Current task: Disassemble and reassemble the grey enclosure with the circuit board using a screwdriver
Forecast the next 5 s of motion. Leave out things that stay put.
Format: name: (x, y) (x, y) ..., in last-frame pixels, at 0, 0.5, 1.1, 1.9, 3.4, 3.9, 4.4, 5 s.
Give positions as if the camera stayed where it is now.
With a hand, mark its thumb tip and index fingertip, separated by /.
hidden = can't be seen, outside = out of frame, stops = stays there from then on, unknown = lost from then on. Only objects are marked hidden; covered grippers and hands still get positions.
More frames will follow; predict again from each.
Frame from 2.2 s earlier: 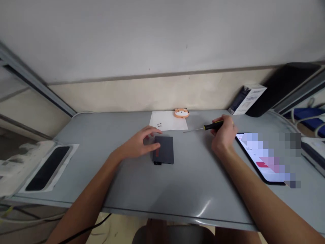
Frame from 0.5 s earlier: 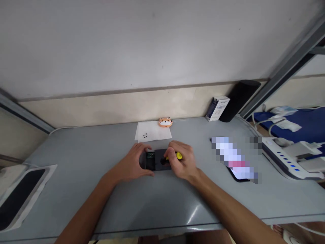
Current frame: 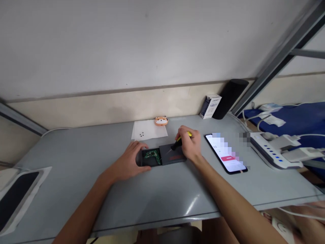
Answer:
black and yellow screwdriver: (178, 143) (176, 145) (177, 147) (184, 144) hidden (176, 148) (176, 145) (183, 134)
grey enclosure cover with red lettering: (172, 154) (173, 154) (173, 153) (180, 150) stops
green circuit board: (153, 157) (157, 156) (158, 157) (164, 156) (160, 175) (162, 182) (159, 179) (159, 179)
left hand: (148, 167)/(148, 152) (162, 163)/(161, 152) (162, 165)/(165, 146) (169, 163)/(169, 148) (162, 183)/(169, 160) (163, 187)/(165, 172) (158, 163)/(158, 158) (156, 135)/(155, 139)
right hand: (180, 130)/(178, 142) (178, 131)/(177, 145) (177, 132)/(178, 148) (187, 129)/(185, 143) unknown

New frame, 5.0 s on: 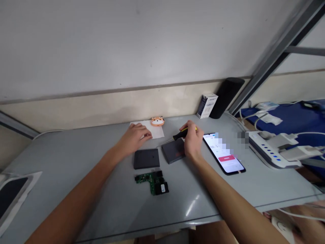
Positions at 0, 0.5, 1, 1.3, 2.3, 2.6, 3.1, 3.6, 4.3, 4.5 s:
black and yellow screwdriver: (179, 136) (181, 136) (184, 136) (178, 137) (177, 133) (177, 134) (168, 126) (170, 127) (178, 137) (171, 138)
grey enclosure cover with red lettering: (175, 150) (175, 150) (175, 150) (170, 154) (161, 151) stops
left hand: (152, 137)/(151, 141) (144, 133)/(145, 134) (139, 154)/(140, 156) (131, 150)/(133, 154) (167, 188)/(167, 181) (135, 145)/(141, 143) (129, 141)/(135, 138) (131, 142)/(137, 138) (133, 148)/(133, 153) (134, 147)/(134, 151)
right hand: (188, 122)/(181, 132) (191, 121)/(184, 131) (192, 123)/(185, 130) (185, 123)/(181, 132) (187, 122)/(182, 129) (187, 123)/(183, 130) (169, 116)/(173, 127) (172, 119)/(175, 129) (186, 121)/(181, 133) (180, 123)/(174, 135)

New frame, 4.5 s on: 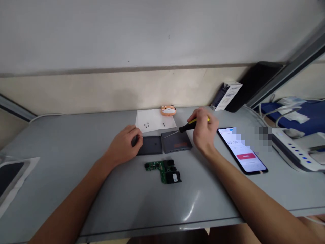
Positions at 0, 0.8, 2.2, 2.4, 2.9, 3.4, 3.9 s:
black and yellow screwdriver: (186, 127) (184, 123) (201, 120) (225, 119) (195, 170) (179, 139) (177, 142)
green circuit board: (165, 170) (165, 170) (165, 170) (165, 170) (167, 171) (155, 143) (154, 144)
left hand: (140, 136)/(140, 140) (138, 133)/(142, 134) (139, 136)/(130, 146) (138, 136)/(129, 145) (133, 142)/(133, 144) (133, 141)/(136, 142) (134, 142)/(137, 142)
right hand: (199, 109)/(190, 124) (195, 107)/(188, 119) (215, 95)/(208, 112) (248, 89)/(233, 113) (173, 187)/(167, 170) (158, 149)/(154, 142) (155, 153)/(153, 146)

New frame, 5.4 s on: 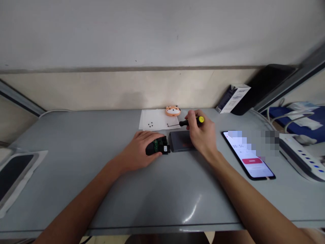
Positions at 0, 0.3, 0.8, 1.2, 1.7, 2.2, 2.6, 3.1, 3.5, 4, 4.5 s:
black and yellow screwdriver: (185, 123) (186, 122) (190, 123) (187, 126) (186, 126) (182, 123) (180, 127) (179, 127) (178, 127) (168, 125) (169, 121)
tiny black screw: (169, 126) (165, 125) (165, 130) (158, 135) (160, 138) (160, 139) (164, 139) (164, 140) (165, 140) (164, 139) hidden
left hand: (160, 151)/(165, 138) (160, 151)/(166, 138) (160, 152)/(161, 143) (156, 139)/(158, 137) (157, 138)/(157, 140) (157, 139)/(157, 142) (160, 151)/(164, 137) (160, 151)/(164, 138) (160, 151)/(164, 138) (161, 151)/(162, 142) (161, 152)/(161, 145)
right hand: (188, 110)/(187, 122) (195, 107)/(188, 120) (200, 104)/(192, 119) (201, 104)/(190, 121) (197, 105)/(188, 122) (193, 108)/(189, 114) (183, 116)/(182, 118) (179, 119)/(180, 120) (179, 119)/(180, 122) (161, 121)/(166, 122) (159, 110)/(166, 114)

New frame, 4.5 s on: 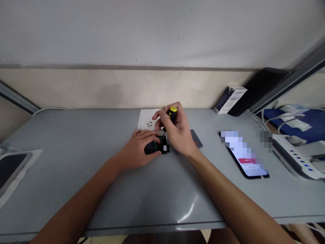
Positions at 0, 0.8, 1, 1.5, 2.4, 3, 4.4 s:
black and yellow screwdriver: (169, 121) (173, 120) (170, 122) (173, 123) (175, 121) (177, 123) (184, 114)
left hand: (160, 151)/(160, 145) (160, 151)/(160, 146) (160, 150)/(160, 146) (160, 152)/(159, 147) (160, 150)/(159, 145) (160, 149)/(160, 145) (152, 137)/(156, 142)
right hand: (160, 110)/(167, 114) (184, 98)/(170, 109) (175, 103)/(173, 112) (178, 103)/(178, 112) (185, 97)/(174, 107) (187, 100)/(181, 115) (189, 101)/(190, 110)

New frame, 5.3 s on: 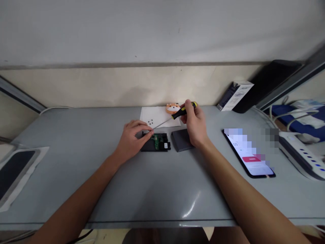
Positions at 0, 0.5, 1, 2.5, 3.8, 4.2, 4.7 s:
black and yellow screwdriver: (177, 115) (175, 116) (168, 120) (154, 116) (156, 115) (160, 116) (159, 116)
tiny black screw: (152, 129) (151, 133) (148, 136) stops
left hand: (151, 130)/(152, 132) (150, 132)/(153, 131) (140, 129)/(145, 132) (143, 133)/(148, 136) stops
right hand: (186, 97)/(182, 110) (182, 98)/(180, 110) (171, 107)/(171, 113) (143, 105)/(154, 108) (167, 92)/(152, 103) (173, 91)/(158, 105) (171, 90)/(158, 105)

